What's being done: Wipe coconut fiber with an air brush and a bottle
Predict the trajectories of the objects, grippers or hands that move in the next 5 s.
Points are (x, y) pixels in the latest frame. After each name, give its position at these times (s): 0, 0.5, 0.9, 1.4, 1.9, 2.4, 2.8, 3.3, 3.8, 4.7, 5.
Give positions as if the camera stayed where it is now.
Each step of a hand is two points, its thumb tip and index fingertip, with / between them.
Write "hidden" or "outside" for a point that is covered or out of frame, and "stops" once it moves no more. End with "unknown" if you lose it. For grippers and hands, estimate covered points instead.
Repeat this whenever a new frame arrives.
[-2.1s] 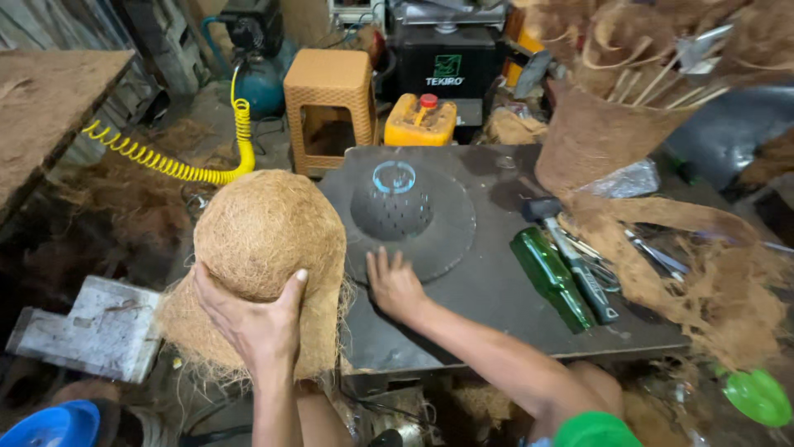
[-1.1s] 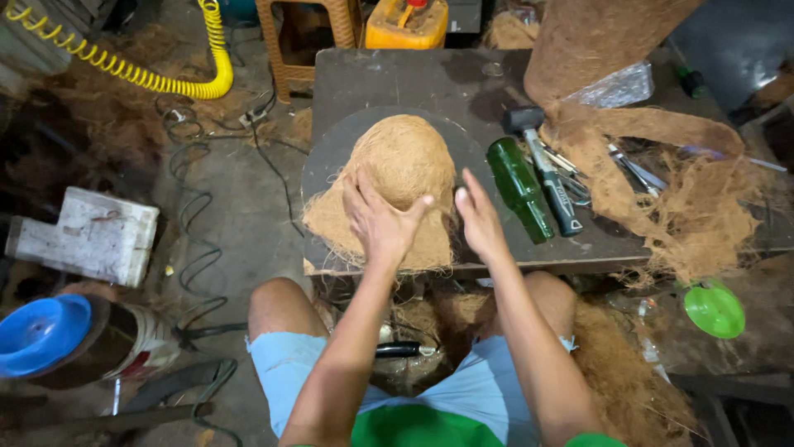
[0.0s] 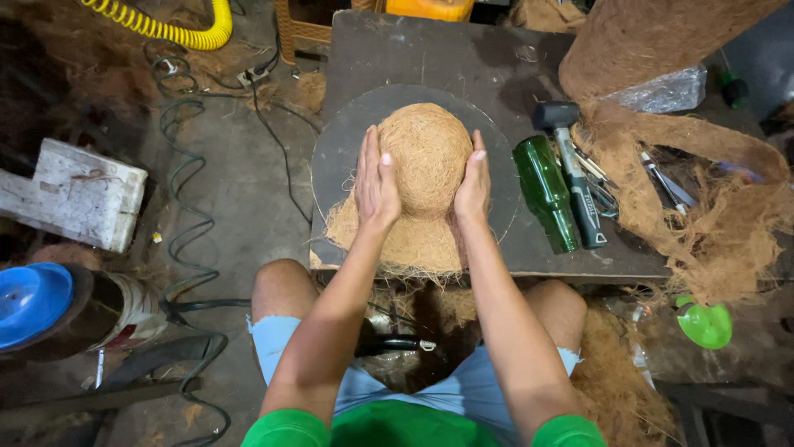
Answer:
left hand: (385, 153)/(375, 128) (380, 142)/(383, 117) (378, 140)/(383, 119) (382, 144)/(376, 119) (370, 151)/(368, 126) (390, 137)/(385, 112) (414, 132)/(398, 106) (392, 95)/(404, 91) (395, 90)/(419, 101) (379, 132)/(381, 111) (410, 163)/(374, 130)
right hand: (484, 150)/(476, 131) (483, 137)/(467, 121) (487, 133)/(468, 120) (495, 141)/(474, 126) (495, 152)/(482, 133) (481, 135)/(482, 109) (438, 124)/(438, 105) (457, 84)/(434, 85) (463, 88)/(433, 101) (516, 135)/(495, 123) (525, 188)/(555, 158)

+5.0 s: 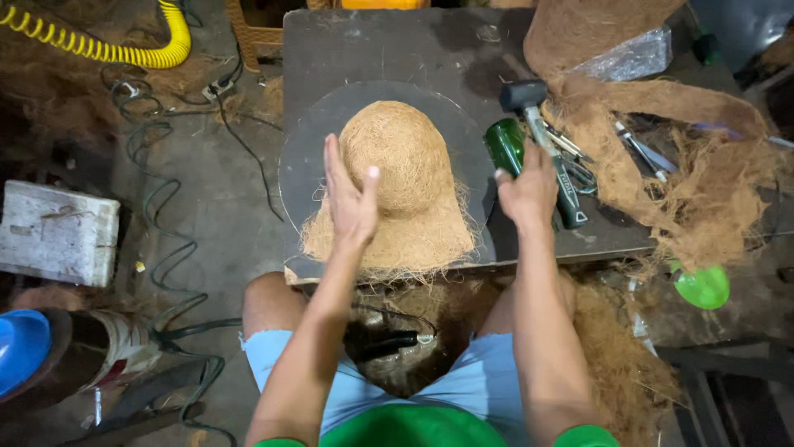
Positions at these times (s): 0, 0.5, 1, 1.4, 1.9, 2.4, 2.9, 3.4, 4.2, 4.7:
green glass bottle: (516, 168) (465, 157) (461, 134) (474, 152) (466, 190) (474, 166) (408, 182) (386, 198) (381, 205) (414, 222)
left hand: (373, 164)/(334, 134) (392, 176)/(341, 141) (386, 172)/(338, 142) (382, 171)/(340, 140) (377, 171)/(340, 142) (357, 168)/(329, 141) (288, 178)/(305, 147) (299, 179)/(312, 148) (289, 180)/(312, 146) (302, 179)/(328, 147)
right hand: (501, 173)/(528, 139) (463, 160)/(477, 145) (459, 142)/(469, 122) (470, 152)/(492, 136) (452, 182)/(486, 166) (469, 160)/(484, 143) (424, 206)/(428, 157) (409, 220)/(409, 171) (413, 222)/(404, 181) (428, 240)/(417, 206)

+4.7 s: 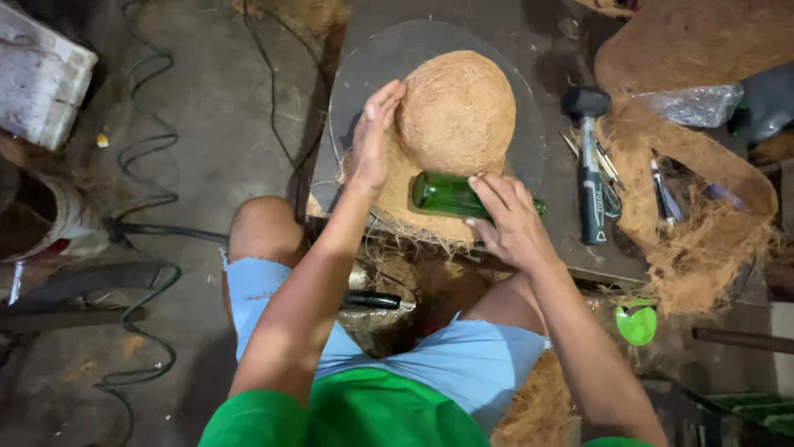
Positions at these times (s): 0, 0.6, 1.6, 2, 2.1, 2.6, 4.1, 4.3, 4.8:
coconut fiber cap: (447, 139) (453, 147) (454, 143) (458, 142) (457, 140) (458, 135) (429, 137) (436, 139) (429, 136)
dark gray hat mold with round base: (439, 130) (439, 130) (439, 130) (439, 130) (439, 130) (439, 132) (421, 151) stops
green glass bottle: (469, 196) (531, 161) (506, 185) (544, 133) (535, 127) (525, 145) (509, 184) (545, 176) (511, 127)
left hand: (373, 109)/(397, 84) (413, 125)/(415, 89) (436, 123)/(421, 80) (465, 133)/(432, 74) (471, 141)/(436, 76) (468, 147)/(436, 59) (446, 91)/(449, 53) (454, 85)/(441, 40) (432, 84)/(421, 61)
right hand: (469, 218)/(472, 180) (514, 190)/(549, 143) (490, 181)/(522, 175) (527, 148)/(568, 123) (529, 140)/(550, 124) (535, 134)/(526, 139) (528, 173)/(513, 175) (558, 177)/(563, 156) (527, 125)/(520, 113)

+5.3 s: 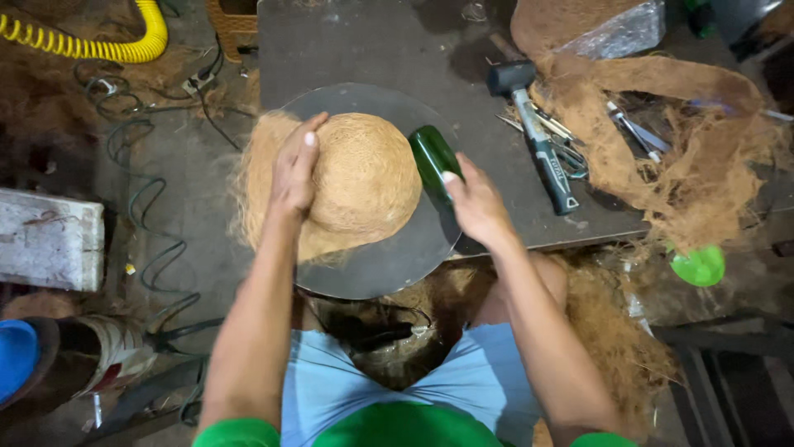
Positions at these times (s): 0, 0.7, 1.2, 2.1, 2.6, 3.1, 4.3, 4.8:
coconut fiber cap: (344, 183) (349, 184) (360, 168) (354, 152) (356, 142) (358, 136) (341, 135) (337, 137)
dark gray hat mold with round base: (360, 195) (368, 196) (371, 190) (360, 182) (364, 177) (364, 170) (348, 177) (346, 179)
green glass bottle: (442, 174) (439, 161) (482, 182) (450, 193) (442, 152) (438, 123) (347, 190) (357, 214)
left hand: (312, 138)/(327, 115) (311, 160)/(317, 136) (315, 126)/(327, 109) (319, 118)/(333, 105) (342, 140)/(321, 120) (338, 131)/(319, 105) (241, 142)/(295, 111) (269, 136)/(301, 116)
right hand: (443, 174)/(452, 156) (454, 157)/(446, 148) (501, 178)/(502, 164) (461, 182)/(464, 173) (451, 152)/(459, 142) (456, 137)/(463, 110) (367, 221)/(369, 172) (372, 243)/(377, 192)

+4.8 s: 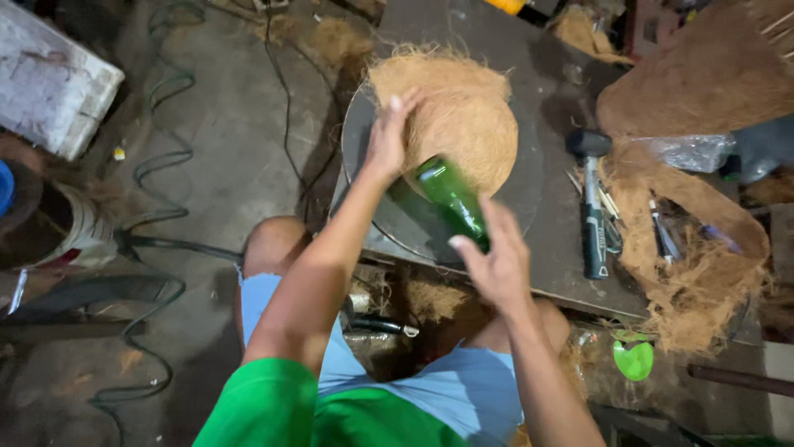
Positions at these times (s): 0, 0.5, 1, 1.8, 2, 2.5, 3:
coconut fiber cap: (454, 127) (448, 129) (460, 130) (456, 147) (460, 146) (475, 146) (486, 145)
dark gray hat mold with round base: (442, 168) (444, 164) (451, 161) (438, 175) (440, 174) (452, 176) (458, 174)
green glass bottle: (454, 205) (487, 114) (478, 74) (515, 196) (529, 199) (529, 179) (571, 189)
left hand: (401, 97)/(424, 91) (468, 169)/(426, 89) (437, 117)/(399, 71) (439, 85)/(453, 89) (427, 85)/(434, 85) (435, 133)/(432, 99) (504, 182)/(488, 109)
right hand: (455, 237)/(485, 193) (493, 148)/(515, 102) (491, 85)/(500, 58) (538, 188)/(516, 202) (532, 205)/(532, 203) (545, 183)/(533, 184) (554, 209)/(572, 187)

